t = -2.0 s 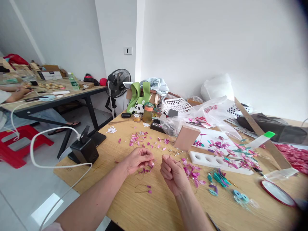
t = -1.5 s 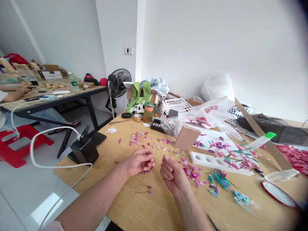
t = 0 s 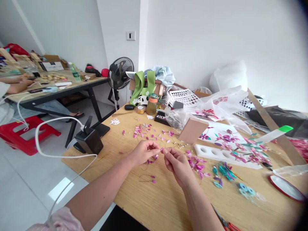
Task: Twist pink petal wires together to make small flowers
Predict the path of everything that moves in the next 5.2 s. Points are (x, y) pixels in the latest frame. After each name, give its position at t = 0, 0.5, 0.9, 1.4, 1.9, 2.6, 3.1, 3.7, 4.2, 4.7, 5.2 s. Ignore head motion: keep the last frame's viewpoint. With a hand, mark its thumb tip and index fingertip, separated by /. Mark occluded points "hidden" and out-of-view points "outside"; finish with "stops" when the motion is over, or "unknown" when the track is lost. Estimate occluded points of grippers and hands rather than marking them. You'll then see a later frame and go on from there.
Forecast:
pink petal wire flower bunch: (161, 151) (157, 143) (159, 147) (159, 151) (159, 153) (161, 150) stops
pink petal on gold wire: (153, 176) (156, 172) (157, 166) (160, 154) hidden hidden hidden hidden hidden hidden hidden
left hand: (162, 151)/(159, 152) (159, 145)/(156, 146) (159, 148)/(158, 150) (158, 149)/(157, 151) (160, 149)/(158, 151) (159, 147)/(158, 150) (159, 150)/(159, 151) (159, 150)/(159, 152) (158, 149)/(158, 151) (158, 149)/(158, 151) (164, 150)/(160, 153)
right hand: (162, 151)/(163, 157) (158, 176)/(155, 179) (158, 170)/(156, 172) (161, 152)/(161, 154) (161, 152)/(159, 158) (164, 149)/(162, 156) (162, 152)/(162, 156) (160, 153)/(161, 158) (162, 152)/(161, 156) (161, 153)/(161, 157) (163, 151)/(165, 157)

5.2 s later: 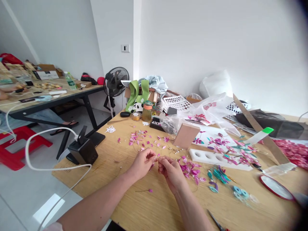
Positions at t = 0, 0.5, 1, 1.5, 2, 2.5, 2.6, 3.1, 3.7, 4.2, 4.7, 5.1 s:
pink petal wire flower bunch: (158, 157) (158, 156) (158, 156) (158, 156) (158, 157) (159, 158) (159, 158) (159, 161) (159, 163) (157, 159) (149, 145) (154, 151)
left hand: (159, 157)/(155, 159) (159, 154)/(156, 158) (158, 155)/(156, 158) (158, 156)/(158, 158) (158, 156)/(157, 159) (161, 159)/(158, 162) (161, 159)/(158, 162) (160, 164)/(158, 164) (161, 166)/(158, 167) (159, 163)/(156, 163) (152, 150)/(149, 150) (156, 154)/(152, 155)
right hand: (158, 158)/(160, 164) (159, 157)/(159, 160) (159, 156)/(159, 161) (159, 156)/(160, 161) (160, 156)/(160, 160) (160, 156)/(161, 160) (160, 156)/(161, 161) (160, 159)/(161, 163) (159, 160)/(160, 165) (159, 159)/(160, 165) (163, 154)/(164, 159) (152, 160)/(150, 160)

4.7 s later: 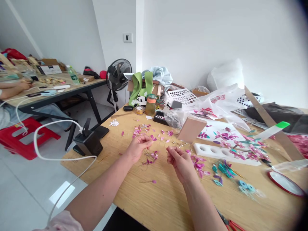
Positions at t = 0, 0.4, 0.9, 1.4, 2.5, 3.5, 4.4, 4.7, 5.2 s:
pink petal wire flower bunch: (153, 138) (159, 144) (160, 146) (158, 144) (158, 145) (156, 142) (150, 135) stops
left hand: (156, 143)/(153, 143) (160, 148)/(156, 149) (161, 149)/(157, 150) (160, 147)/(158, 149) (160, 148)/(158, 146) (159, 145)/(156, 146) (151, 137)/(149, 137) stops
right hand: (167, 147)/(168, 152) (156, 153)/(154, 153) (155, 154)/(154, 156) (158, 153)/(156, 157) (157, 152)/(158, 160) (157, 151)/(156, 159) (160, 155)/(156, 156) (158, 159)/(154, 161) (158, 163)/(155, 168)

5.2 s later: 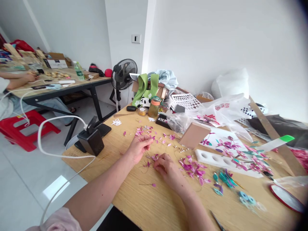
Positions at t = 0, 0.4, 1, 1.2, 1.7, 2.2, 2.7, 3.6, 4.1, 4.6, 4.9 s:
pink petal wire flower bunch: (154, 138) (153, 138) (153, 138) (153, 138) (153, 138) (153, 138) (160, 146) (164, 152) stops
pink petal on gold wire: (155, 167) (155, 177) stops
left hand: (155, 140)/(153, 141) (154, 140)/(152, 141) (154, 140)/(152, 141) (154, 140)/(152, 141) (154, 140)/(152, 141) (154, 141)/(153, 141) (162, 149)/(159, 149) (165, 153)/(162, 155) (165, 154)/(163, 156) (160, 153)/(162, 155) (160, 153)/(162, 156)
right hand: (158, 167)/(155, 171) (161, 167)/(159, 169) (166, 159)/(162, 158) (167, 161)/(160, 159) (162, 164)/(154, 163) (159, 163)/(157, 166) (162, 159)/(163, 160) (166, 154)/(170, 157) (166, 154)/(170, 156) (165, 154)/(168, 154) (165, 154)/(168, 154)

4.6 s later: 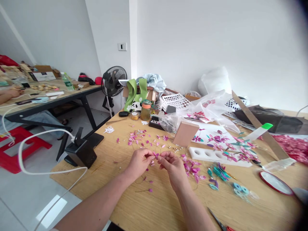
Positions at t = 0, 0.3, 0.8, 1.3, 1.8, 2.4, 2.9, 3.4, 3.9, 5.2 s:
pink petal wire flower bunch: (157, 155) (156, 155) (156, 155) (157, 156) (157, 156) (158, 156) (156, 157) (151, 149) stops
left hand: (154, 156)/(155, 158) (153, 156)/(155, 159) (153, 155)/(154, 158) (153, 156)/(155, 160) (157, 157)/(157, 160) (156, 158)/(156, 161) (156, 158)/(156, 160) (152, 151)/(151, 152) (154, 153)/(153, 154) (152, 151)/(151, 153)
right hand: (157, 156)/(161, 156) (157, 156)/(161, 156) (157, 155)/(156, 161) (156, 156)/(156, 161) (157, 156)/(157, 162) (156, 158)/(158, 163) (156, 158)/(158, 163) (154, 181)/(152, 181) (156, 182)/(155, 183) (168, 153)/(167, 156)

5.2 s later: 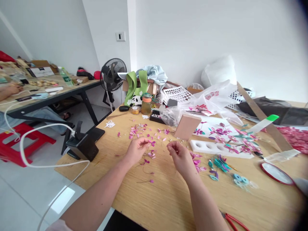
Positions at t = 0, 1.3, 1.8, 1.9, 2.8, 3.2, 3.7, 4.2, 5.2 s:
pink petal wire flower bunch: (153, 143) (159, 156) (156, 149) (155, 147) (156, 145) (157, 146) (159, 147) (158, 154) (157, 151)
left hand: (153, 144)/(152, 146) (158, 156)/(159, 159) (157, 151)/(156, 151) (156, 149)/(154, 148) (157, 146)/(155, 148) (158, 147)/(156, 148) (159, 150)/(157, 150) (158, 158)/(157, 155) (158, 156)/(156, 154)
right hand: (169, 146)/(168, 149) (162, 151)/(159, 155) (162, 155)/(161, 159) (159, 160)/(158, 163) (155, 149)/(153, 151) (156, 149)/(156, 154) (157, 152)/(158, 156) (158, 159)/(158, 163) (157, 157)/(158, 162)

